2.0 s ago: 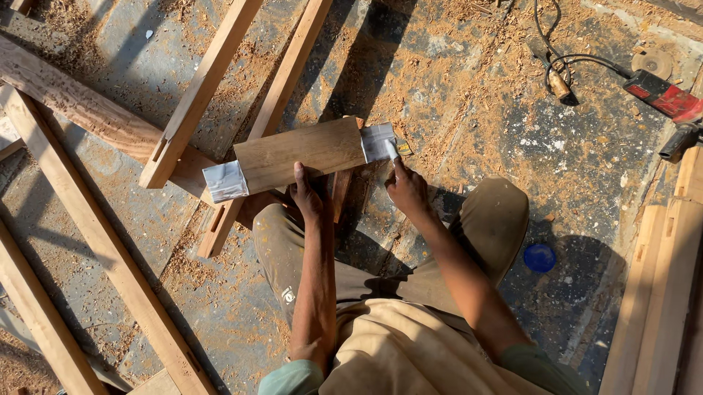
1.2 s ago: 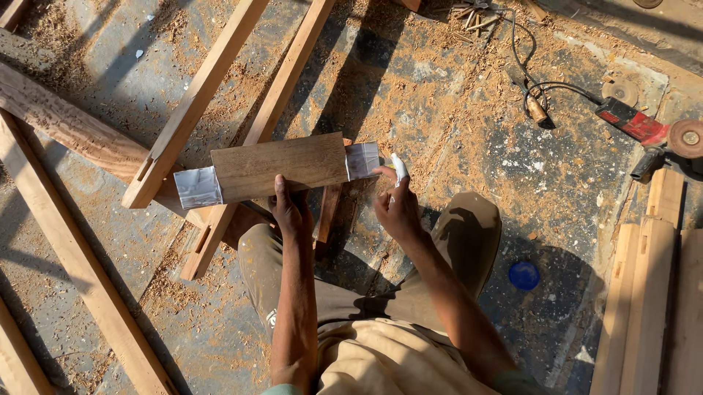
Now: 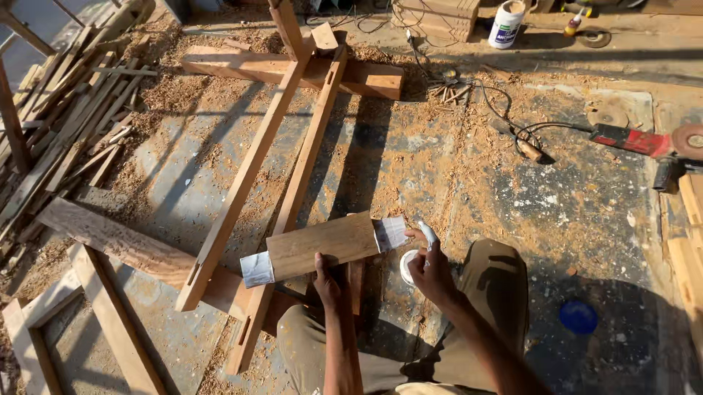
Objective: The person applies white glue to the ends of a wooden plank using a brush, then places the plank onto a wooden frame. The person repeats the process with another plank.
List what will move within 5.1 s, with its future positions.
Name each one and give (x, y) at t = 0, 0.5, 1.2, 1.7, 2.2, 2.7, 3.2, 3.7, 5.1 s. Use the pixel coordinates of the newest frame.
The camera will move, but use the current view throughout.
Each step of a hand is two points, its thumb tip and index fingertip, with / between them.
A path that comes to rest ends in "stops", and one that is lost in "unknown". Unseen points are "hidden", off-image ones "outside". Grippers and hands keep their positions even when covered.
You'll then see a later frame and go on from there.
short wooden plank with glue-coated tenon ends: (322, 246) (318, 253) (312, 258) (306, 262) (297, 272) (306, 270) (308, 268) (303, 269) (343, 253)
left hand: (317, 259)/(329, 251) (313, 265)/(316, 255) (308, 267)/(312, 261) (303, 278)/(307, 271) (295, 283)/(305, 274) (303, 279)/(305, 272) (304, 278)/(305, 273) (300, 277)/(300, 270) (337, 261)/(347, 258)
right hand: (422, 266)/(430, 233) (411, 267)/(417, 238) (421, 252)/(430, 228) (422, 258)/(433, 224) (420, 266)/(433, 231) (413, 284)/(421, 260) (404, 274)/(409, 276) (416, 260)/(420, 263) (450, 285)/(450, 273)

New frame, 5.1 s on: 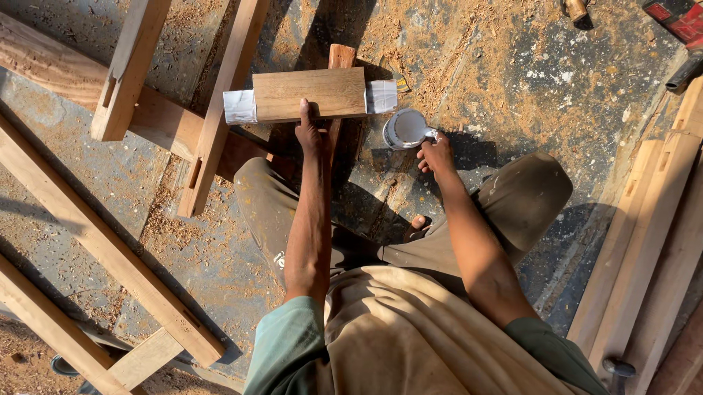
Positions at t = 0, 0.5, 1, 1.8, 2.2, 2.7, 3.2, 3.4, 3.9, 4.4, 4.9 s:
short wooden plank with glue-coated tenon ends: (309, 94) (315, 95) (318, 89) (321, 82) (326, 80) (330, 76) (320, 76) (318, 76) (295, 74) (276, 118) (273, 116)
left hand: (302, 104)/(313, 101) (306, 100)/(319, 104) (307, 101)/(319, 94) (308, 90)/(320, 92) (315, 84)/(325, 88) (318, 78)/(329, 83) (312, 88)/(323, 95) (312, 86)/(324, 97) (283, 92)/(297, 91) (251, 95)/(258, 87) (240, 88)/(250, 87)
right hand: (426, 144)/(426, 131) (436, 142)/(439, 129) (404, 118)/(413, 91) (423, 128)/(419, 104) (449, 114)/(441, 95) (441, 143)/(436, 110) (396, 115)/(421, 69) (393, 121)/(408, 74) (429, 170)/(429, 136) (393, 168)/(408, 115) (386, 190)/(387, 164)

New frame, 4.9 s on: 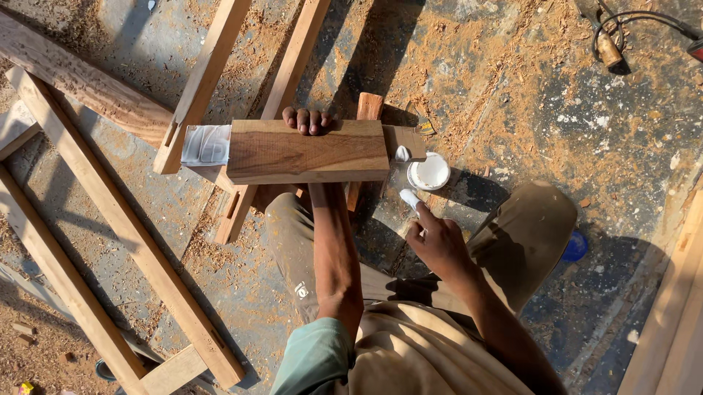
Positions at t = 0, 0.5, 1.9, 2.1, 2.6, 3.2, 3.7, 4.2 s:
short wooden plank with glue-coated tenon ends: (308, 150) (310, 152) (309, 150) (307, 162) (307, 189) (310, 200) (297, 197) (274, 191)
left hand: (281, 125)/(289, 125) (287, 127)/(294, 126) (307, 126)/(311, 124) (292, 139)/(299, 138) (274, 164)/(292, 158) (281, 174)/(301, 176) (267, 170)/(281, 169) (246, 161)/(255, 163)
right hand: (408, 224)/(410, 199) (414, 190)/(422, 150) (412, 249)/(411, 197) (398, 228)/(409, 176) (397, 219)/(401, 177) (408, 205)/(411, 163) (421, 207)/(424, 172) (436, 184)/(442, 147)

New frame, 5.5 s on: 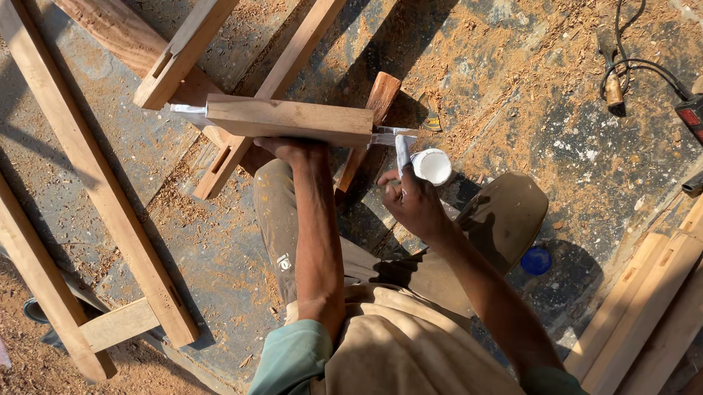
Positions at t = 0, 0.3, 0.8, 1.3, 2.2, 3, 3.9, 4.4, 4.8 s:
short wooden plank with glue-coated tenon ends: (290, 121) (286, 123) (285, 119) (297, 115) (295, 109) (299, 132) (339, 105) (322, 91) (345, 108)
left hand: (254, 145)/(276, 108) (255, 147)/(276, 110) (257, 151)/(282, 122) (266, 147)/(289, 117) (260, 143)/(279, 120) (274, 127)/(286, 109) (305, 114)/(328, 112) (293, 109)/(305, 102) (318, 116)/(325, 118)
right hand: (386, 186)/(389, 162) (365, 176)/(369, 167) (371, 153)/(380, 137) (382, 162)/(390, 147) (367, 143)/(389, 94) (355, 170)/(384, 136) (361, 177)/(345, 166) (413, 193)/(416, 177) (423, 193)/(430, 175)

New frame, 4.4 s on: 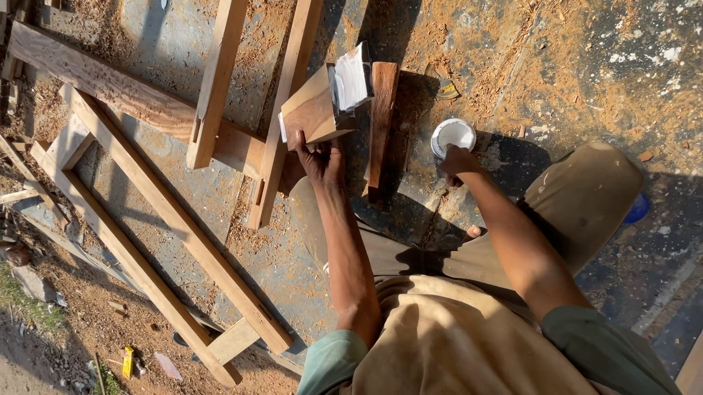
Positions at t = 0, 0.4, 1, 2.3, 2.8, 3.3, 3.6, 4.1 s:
short wooden plank with glue-coated tenon ends: (314, 108) (345, 112) (371, 113) (392, 102) (356, 100) (324, 118) (328, 128) (318, 127)
left hand: (293, 135)/(304, 123) (321, 130)/(330, 128) (352, 126)/(360, 121) (368, 116)/(381, 111) (340, 128)/(349, 121) (317, 147)/(324, 121) (307, 144)/(316, 119) (296, 147)/(307, 124)
right hand: (448, 166)/(448, 148) (457, 163)/(461, 141) (464, 161)/(460, 154) (448, 166)/(445, 141) (417, 158)/(428, 115) (398, 124)/(414, 68) (415, 182)/(429, 128) (401, 177)/(401, 162)

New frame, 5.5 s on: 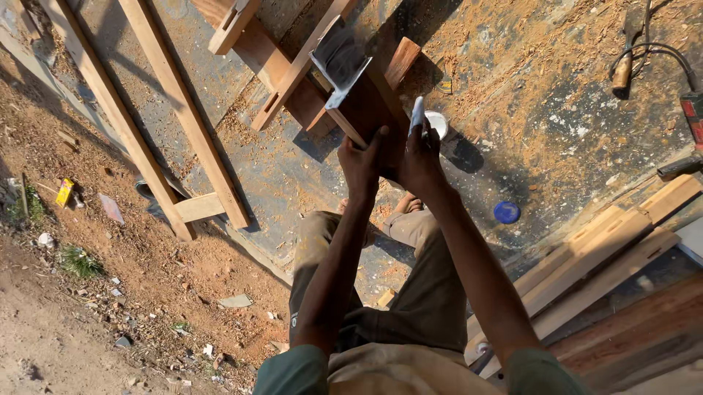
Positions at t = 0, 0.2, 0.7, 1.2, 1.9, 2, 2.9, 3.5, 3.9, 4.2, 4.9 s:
short wooden plank with glue-coated tenon ends: (368, 106) (379, 139) outside (235, 383) (223, 357) (259, 316) (235, 372) (200, 383) (204, 339) (205, 345) (201, 331)
left hand: (384, 130)/(373, 125) (402, 195)/(374, 154) outside outside/(262, 384) outside/(270, 349) outside/(279, 348) outside outside outside outside outside/(162, 274)
right hand: (373, 169)/(425, 103) (394, 215)/(458, 112) outside outside outside (268, 372)/(348, 363) (292, 389)/outside outside (272, 355)/(391, 375) (258, 356)/(392, 392) (248, 374)/(358, 388)

